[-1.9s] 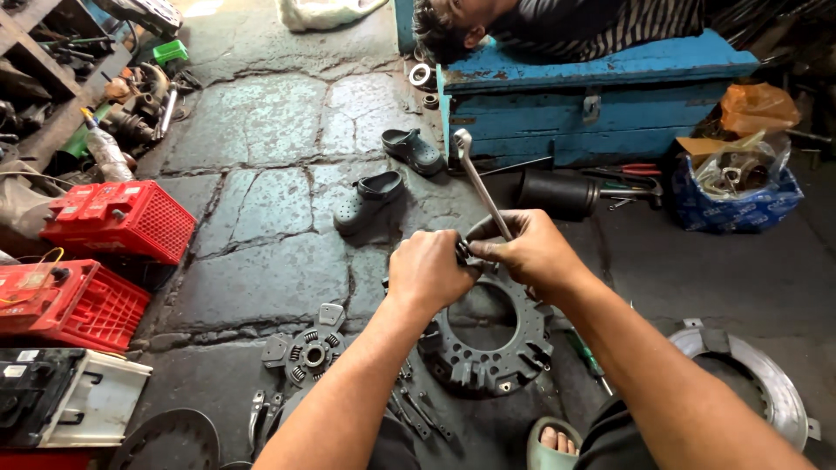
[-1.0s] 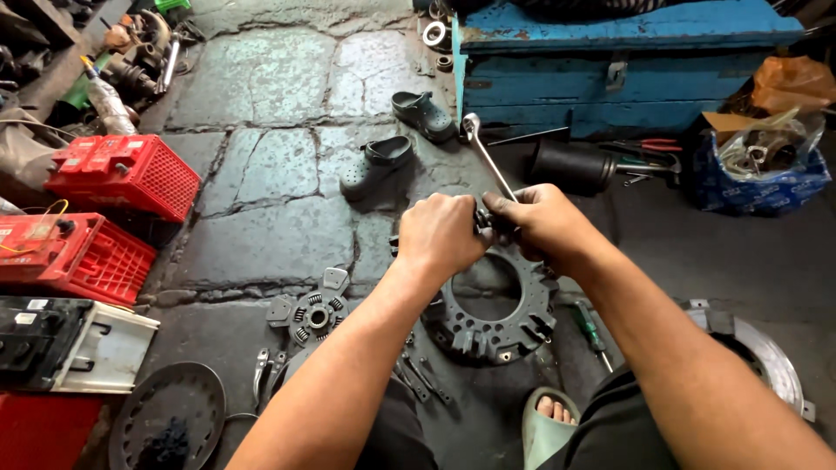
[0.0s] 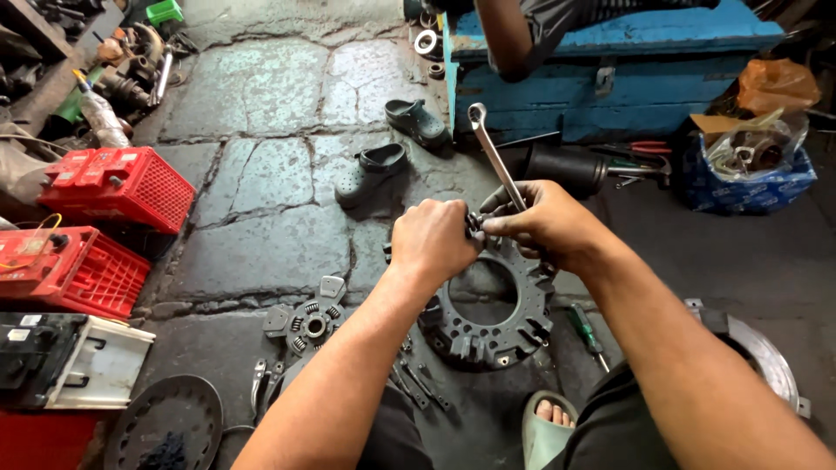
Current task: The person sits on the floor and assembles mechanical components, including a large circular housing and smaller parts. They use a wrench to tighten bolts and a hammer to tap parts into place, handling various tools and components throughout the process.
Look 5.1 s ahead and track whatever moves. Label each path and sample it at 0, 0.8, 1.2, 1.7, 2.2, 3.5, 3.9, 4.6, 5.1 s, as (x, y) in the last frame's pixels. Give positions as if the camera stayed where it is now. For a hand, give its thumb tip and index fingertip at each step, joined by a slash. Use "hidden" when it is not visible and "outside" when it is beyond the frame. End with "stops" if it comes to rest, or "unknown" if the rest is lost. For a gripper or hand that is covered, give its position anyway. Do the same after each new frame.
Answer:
long silver ring wrench: (502, 171) (504, 173) (499, 183) (510, 174) (514, 171) (429, 336) (408, 340) (480, 417) (481, 415)
dark clutch release lever with eyebolt: (468, 225) (468, 223) (468, 225) (470, 225) (470, 223) (391, 227) (381, 227) (408, 248) (423, 280)
small black coil spring: (474, 225) (475, 223) (474, 223) (477, 223) (477, 224) (396, 224) (386, 225) (414, 247) (440, 284)
left hand: (481, 236)/(455, 225) (482, 238)/(458, 226) (484, 239)/(457, 227) (485, 239)/(459, 227) (487, 238)/(460, 225) (414, 243)/(383, 233) (401, 240)/(371, 233) (415, 275)/(397, 253) (428, 309)/(454, 241)
right hand: (489, 226)/(488, 217) (491, 225)/(487, 217) (490, 203)/(496, 230) (498, 216)/(491, 216) (495, 221)/(494, 213) (442, 350)/(439, 342) (416, 356)/(420, 346) (488, 432)/(496, 424) (477, 276)/(470, 259)

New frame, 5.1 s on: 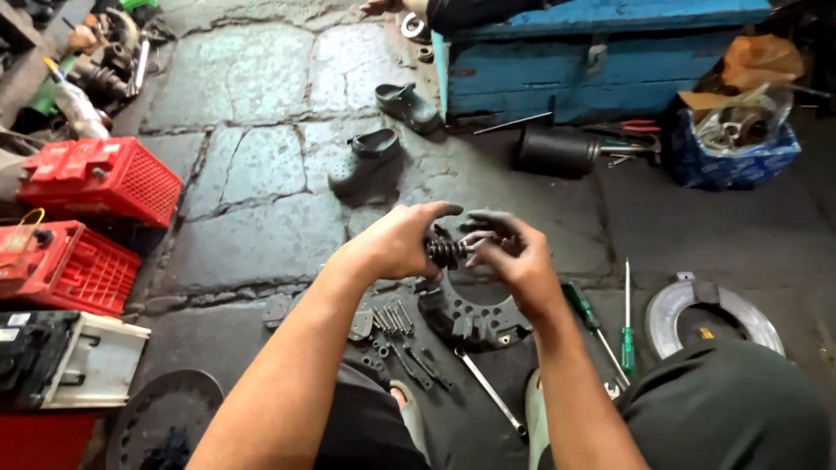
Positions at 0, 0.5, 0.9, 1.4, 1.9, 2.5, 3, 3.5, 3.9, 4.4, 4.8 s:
dark clutch release lever with eyebolt: (428, 248) (430, 224) (393, 241) (380, 233) (401, 263) (437, 272) (381, 249) (380, 274) (375, 267) (386, 263) (392, 265)
small black coil spring: (445, 251) (498, 269) (414, 369) (403, 364) hidden hidden hidden hidden hidden hidden hidden
left hand: (435, 275)/(457, 209) (433, 257)/(443, 210) (397, 267)/(405, 230) (383, 253)/(385, 221) (387, 284)/(407, 243) (430, 322)/(436, 239) (376, 288)/(379, 259) (366, 287)/(371, 283) (359, 277)/(361, 276) (373, 275)/(374, 275) (396, 276)/(384, 281)
right hand: (481, 242)/(473, 226) (494, 258)/(489, 260) (410, 364)/(414, 358) (397, 367)/(402, 360) (420, 270)/(410, 278) (438, 300)/(431, 284) (434, 313)/(427, 308) (406, 371)/(407, 369) (423, 375)/(422, 369) (418, 380)/(423, 376) (402, 323)/(399, 328)

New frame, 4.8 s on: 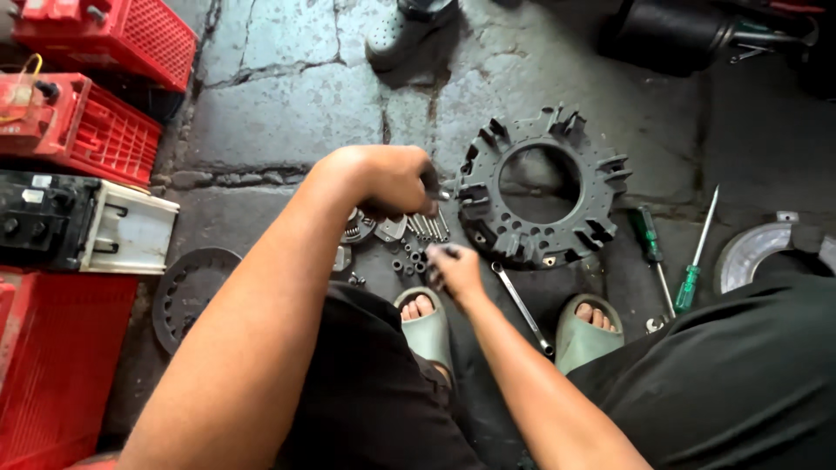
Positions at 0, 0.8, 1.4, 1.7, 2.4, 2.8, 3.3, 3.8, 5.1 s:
dark clutch release lever with eyebolt: (431, 191) (524, 137) (520, 128) (513, 161) (468, 184) (458, 172) (498, 164) (483, 157) (484, 271)
left hand: (435, 209)/(418, 210) (442, 42)/(505, 79) (486, 81)/(500, 90) (484, 108)/(495, 130) (488, 155)/(493, 189) (471, 135)/(485, 164) (482, 93)/(461, 131) (413, 5)/(439, 84) (490, 134)/(465, 134)
right hand: (432, 244)/(429, 248) (566, 165)/(535, 146) (557, 166)/(541, 128) (584, 156)/(563, 136) (634, 136)/(574, 167) (614, 135)/(554, 158) (555, 148)/(501, 175) (509, 170)/(476, 193) (487, 279)/(487, 285)

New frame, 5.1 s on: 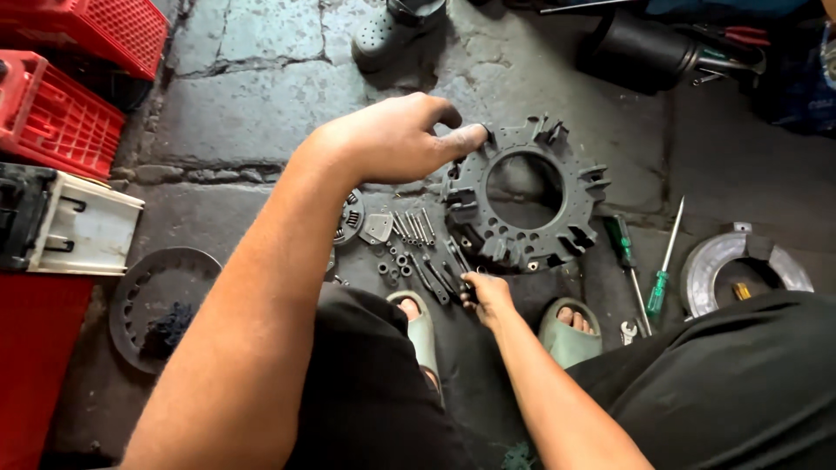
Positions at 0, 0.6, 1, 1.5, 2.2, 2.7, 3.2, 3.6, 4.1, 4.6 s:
dark clutch release lever with eyebolt: (462, 268) (464, 287) (462, 286) (472, 283) (454, 285) (449, 285) (445, 288) (443, 280) (457, 277) (457, 277)
left hand: (483, 137)/(454, 134) (497, 158)/(466, 140) (494, 164)/(466, 140) (489, 163)/(458, 142) (478, 171)/(447, 156) (473, 170)/(444, 153) (484, 172)/(455, 155) (480, 170)/(450, 155) (480, 164)/(451, 150) (543, 120)/(518, 111)
right hand: (465, 275)/(465, 281) (461, 285)/(476, 276) (462, 288)/(471, 275) (473, 290)/(477, 284) (430, 306)/(464, 285) (431, 312)/(462, 293) (427, 312)/(454, 291) (419, 303)/(446, 265) (428, 306)/(456, 269) (422, 295)/(445, 267)

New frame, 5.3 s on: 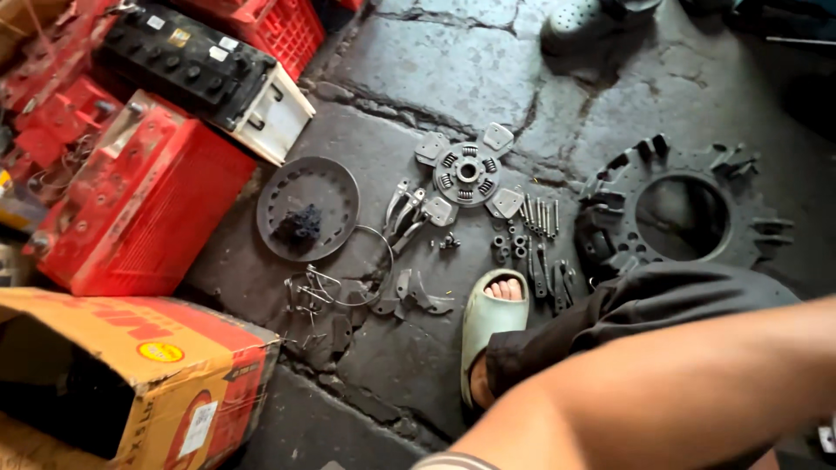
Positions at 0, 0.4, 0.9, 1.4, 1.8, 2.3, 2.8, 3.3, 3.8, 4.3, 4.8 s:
curved silver clutch release lever: (410, 231) (410, 231) (429, 226) (561, 201) outside outside (701, 281) (694, 284) (687, 286) (703, 284) (703, 284)
left hand: outside (575, 313)/(570, 306) (424, 235)/(418, 234) (511, 208)/(512, 220) outside outside (822, 259)/(781, 214) (822, 269)/(783, 226) (815, 268)/(777, 226) (818, 246)/(771, 197) (701, 200)/(660, 154)
right hand: (672, 269)/(706, 265) (684, 292)/(711, 294) (689, 296)/(707, 302) (733, 291)/(725, 291) outside (776, 305)/(787, 285) (668, 288)/(682, 286) (675, 280)/(681, 280) (652, 299)/(688, 287) (692, 283)/(700, 285) (574, 291)/(581, 287)

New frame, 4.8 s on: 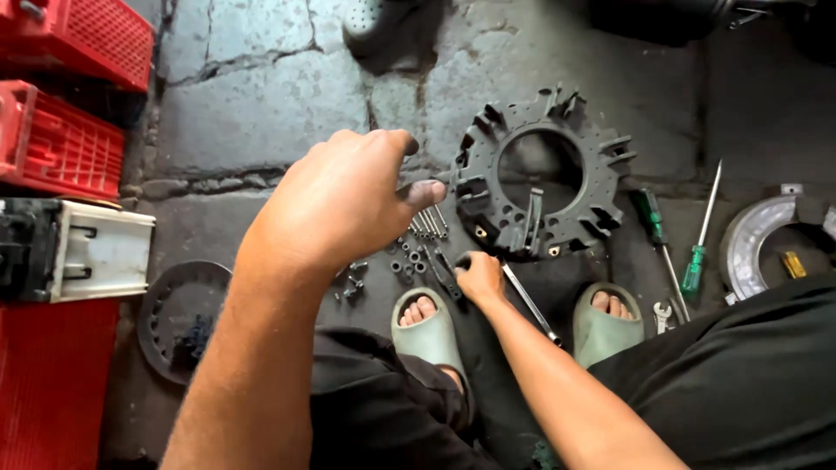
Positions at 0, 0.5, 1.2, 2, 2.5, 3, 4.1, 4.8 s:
long silver ring wrench: (529, 303) (529, 303) (529, 303) (529, 303) (529, 303) (529, 303) (515, 279) hidden
thin steel pivot pin: hidden hidden hidden (519, 240) (527, 256) (522, 256) (529, 228) hidden
left hand: (439, 195)/(394, 167) (485, 185)/(441, 175) (477, 197)/(437, 169) (490, 244)/(478, 236) (513, 224)/(501, 217) (510, 226)/(486, 218) (516, 275)/(505, 274) (501, 273)/(496, 271)
right hand: (456, 268)/(460, 261) (411, 223)/(416, 219) (458, 258)/(469, 241) (532, 242)/(545, 239) (535, 259)/(545, 258) (534, 257)/(540, 255) (553, 232)/(563, 230) (520, 244)/(515, 231)

